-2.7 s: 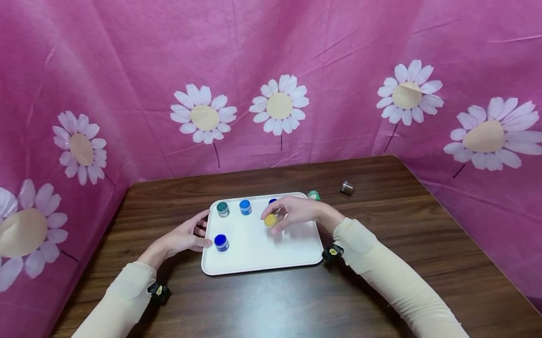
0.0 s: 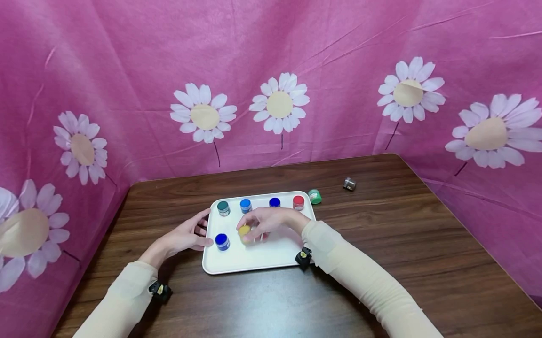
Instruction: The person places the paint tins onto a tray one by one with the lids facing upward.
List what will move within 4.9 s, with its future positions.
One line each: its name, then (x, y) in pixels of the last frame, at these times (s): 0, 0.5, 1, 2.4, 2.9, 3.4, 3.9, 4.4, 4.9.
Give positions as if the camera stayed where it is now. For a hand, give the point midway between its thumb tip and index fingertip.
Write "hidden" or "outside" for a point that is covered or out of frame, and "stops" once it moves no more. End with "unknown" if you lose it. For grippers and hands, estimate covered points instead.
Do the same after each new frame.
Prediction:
right hand: (245, 239) (244, 238) (245, 238) (274, 203) (300, 173) (320, 178) (318, 195) (317, 199) (317, 200)

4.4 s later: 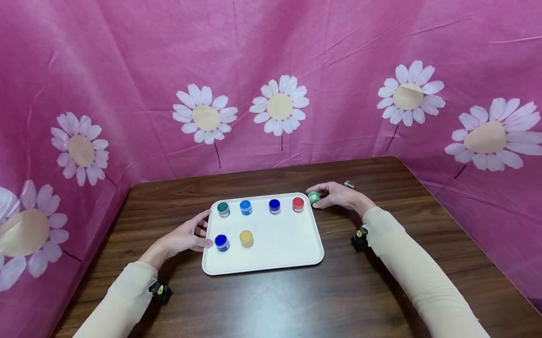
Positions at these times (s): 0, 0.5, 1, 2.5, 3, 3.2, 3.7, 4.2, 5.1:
light green paint tin: (314, 198) (314, 198) (314, 198) (313, 190) (300, 195) (298, 196) (292, 199) (286, 203) (277, 213)
right hand: (316, 201) (317, 201) (316, 201) (316, 194) (304, 198) (302, 199) (295, 203) (288, 206) (280, 216)

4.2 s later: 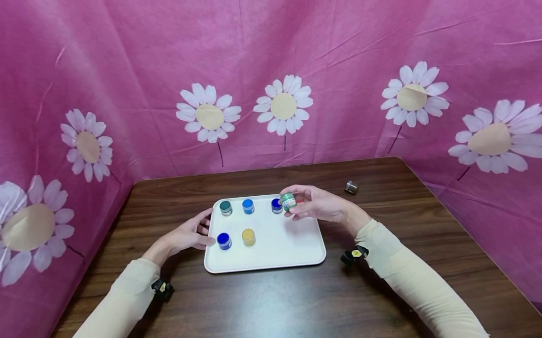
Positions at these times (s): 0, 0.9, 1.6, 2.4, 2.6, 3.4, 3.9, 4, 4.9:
light green paint tin: (288, 202) (280, 212) (279, 217) (280, 220) (279, 220) (277, 228) (275, 230) stops
right hand: (291, 205) (282, 215) (281, 222) (280, 223) (279, 222) (278, 233) (276, 237) stops

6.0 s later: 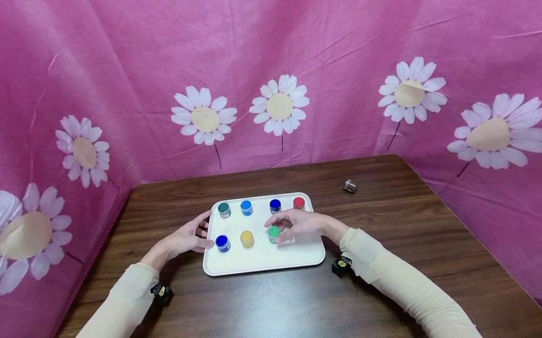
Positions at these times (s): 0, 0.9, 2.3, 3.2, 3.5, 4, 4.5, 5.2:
brown paint tin: (350, 186) hidden (349, 187) (349, 188) (350, 188) (347, 192) (330, 200) (310, 221)
right hand: (275, 237) (326, 185) (350, 188) (350, 189) (349, 189) (347, 194) (331, 203) (314, 228)

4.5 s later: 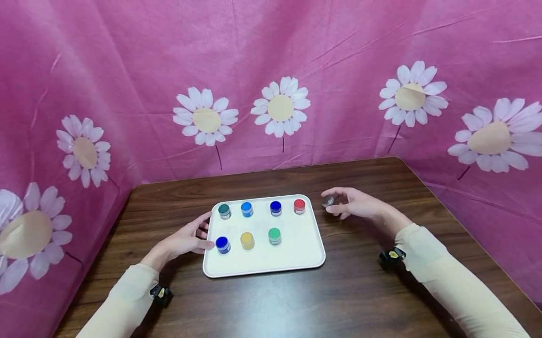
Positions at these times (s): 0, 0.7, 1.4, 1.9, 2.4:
brown paint tin: (330, 202) (310, 223) (305, 227) (301, 231) (302, 232)
right hand: (332, 205) (314, 229) (308, 232) (305, 236) (305, 236)

